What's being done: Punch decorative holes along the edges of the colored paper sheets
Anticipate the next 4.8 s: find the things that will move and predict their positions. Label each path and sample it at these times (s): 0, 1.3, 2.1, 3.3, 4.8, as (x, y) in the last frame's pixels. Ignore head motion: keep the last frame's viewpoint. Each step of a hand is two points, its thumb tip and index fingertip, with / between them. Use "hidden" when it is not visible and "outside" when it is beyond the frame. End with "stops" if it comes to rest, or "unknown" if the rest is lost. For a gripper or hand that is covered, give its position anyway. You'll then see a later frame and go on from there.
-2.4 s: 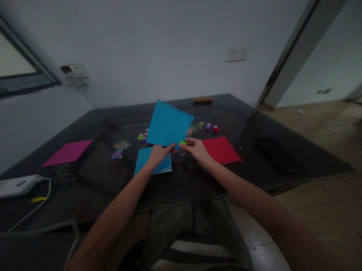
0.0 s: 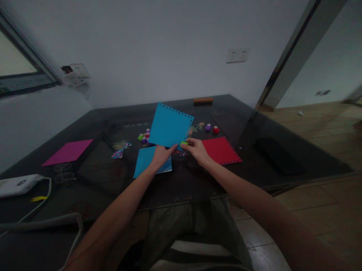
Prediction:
blue paper sheet with punched edges: (170, 127) (163, 124) (164, 123) stops
left hand: (177, 145)/(177, 145) (171, 140)/(173, 147) stops
right hand: (180, 144)/(183, 144) (184, 139)/(182, 143) (182, 142)/(183, 149) (183, 147)/(187, 152) (184, 145)/(182, 141)

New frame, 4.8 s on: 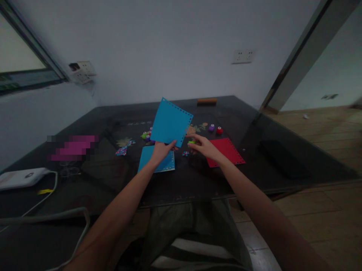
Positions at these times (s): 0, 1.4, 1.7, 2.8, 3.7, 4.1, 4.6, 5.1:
blue paper sheet with punched edges: (171, 123) (180, 128) (184, 129) (186, 131) (192, 133) (209, 132) (223, 143) (223, 149)
green craft punch: (191, 144) (213, 127) (211, 131) (213, 131) hidden hidden (213, 131) (213, 131)
left hand: (176, 142)/(176, 147) (175, 140)/(173, 143) (178, 142)/(176, 144) (178, 142)/(178, 143) (179, 142)/(177, 143) (181, 143)/(182, 147) (205, 154)/(208, 153) (205, 159)/(209, 154)
right hand: (188, 145)/(185, 141) (211, 127)/(212, 125) (211, 135)/(211, 129) (211, 127)/(211, 126) (204, 127)/(206, 128) (220, 126)/(221, 124) (232, 139)/(232, 134) (231, 143)/(231, 138)

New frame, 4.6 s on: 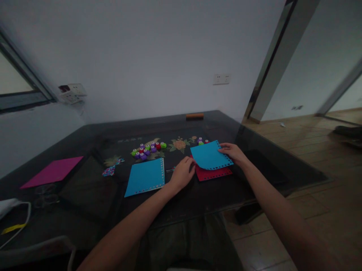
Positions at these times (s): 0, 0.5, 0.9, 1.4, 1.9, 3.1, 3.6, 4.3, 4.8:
blue paper sheet with punched edges: (211, 155) (211, 161) (211, 162) (211, 162) (211, 164) stops
left hand: (194, 167)/(197, 166) (195, 172)/(199, 167) (197, 175)/(199, 168) (197, 176)/(200, 169) (197, 176)/(200, 170) (203, 180)/(207, 175) (204, 183)/(208, 177) (204, 182)/(208, 177) (202, 177)/(205, 172)
right hand: (219, 151)/(219, 146) (218, 154)/(218, 150) (218, 155)/(218, 150) (219, 155)/(218, 151) (219, 155)/(219, 152) (209, 151)/(209, 151) (210, 152)/(209, 152) (211, 152)/(209, 152) (217, 146)/(216, 146)

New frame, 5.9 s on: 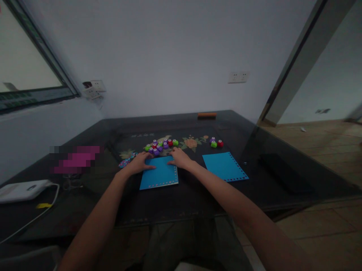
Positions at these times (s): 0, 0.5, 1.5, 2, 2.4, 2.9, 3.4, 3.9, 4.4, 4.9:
blue paper sheet with punched edges: (159, 172) (159, 172) (156, 168) (165, 161) (194, 143) (196, 144) (194, 142) (194, 142) (196, 142) (198, 141)
left hand: (155, 167)/(154, 158) (155, 168)/(154, 159) (151, 153)/(147, 153) (153, 148)/(153, 150) (185, 151)/(185, 156) (185, 154)/(184, 156) (183, 152)/(181, 155) (183, 152)/(181, 155) (182, 151)/(181, 156) (151, 143)/(153, 143)
right hand: (168, 164)/(169, 155) (168, 165)/(170, 157) (170, 155)/(173, 157) (173, 159)/(175, 159) (201, 143)/(200, 144) (201, 151)/(200, 149) (200, 154)/(201, 155) (198, 155)/(200, 156) (199, 154)/(197, 150) (200, 153)/(201, 154)

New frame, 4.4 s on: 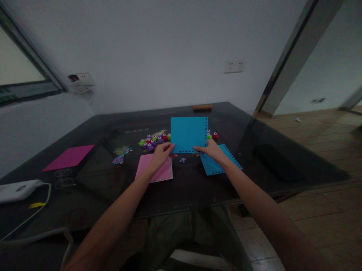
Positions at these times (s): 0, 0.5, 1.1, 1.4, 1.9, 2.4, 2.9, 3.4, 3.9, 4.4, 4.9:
blue paper sheet with punched edges: (189, 135) (191, 134) (192, 133) (192, 132) (192, 133) (192, 132) (193, 131) (196, 128) (200, 124) (197, 125) (196, 126)
purple craft punch: (145, 146) (145, 146) (145, 146) (145, 146) (144, 146) (143, 146) (143, 143) (174, 149) (179, 148) (177, 146) (177, 146)
left hand: (176, 145)/(175, 150) (145, 138)/(147, 138) (141, 144)/(143, 141) (144, 148)/(147, 142) (146, 149)/(142, 145) (146, 149)/(144, 145) (145, 146)/(143, 140) (179, 152)/(179, 147) (179, 147)/(180, 144) stops
right hand: (193, 148)/(192, 143) (194, 146)/(196, 147) (194, 145)/(196, 145) (195, 145)/(197, 145) (194, 145)/(196, 145) (195, 145)/(197, 146) (195, 144)/(197, 145) (196, 141)/(198, 139) (198, 138)/(198, 140) (195, 140)/(197, 141) (195, 141)/(196, 141)

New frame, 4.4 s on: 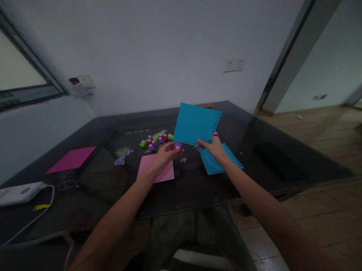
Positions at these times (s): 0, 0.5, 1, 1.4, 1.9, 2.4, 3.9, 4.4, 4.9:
blue paper sheet with punched edges: (197, 125) (197, 126) (194, 128) (194, 128) stops

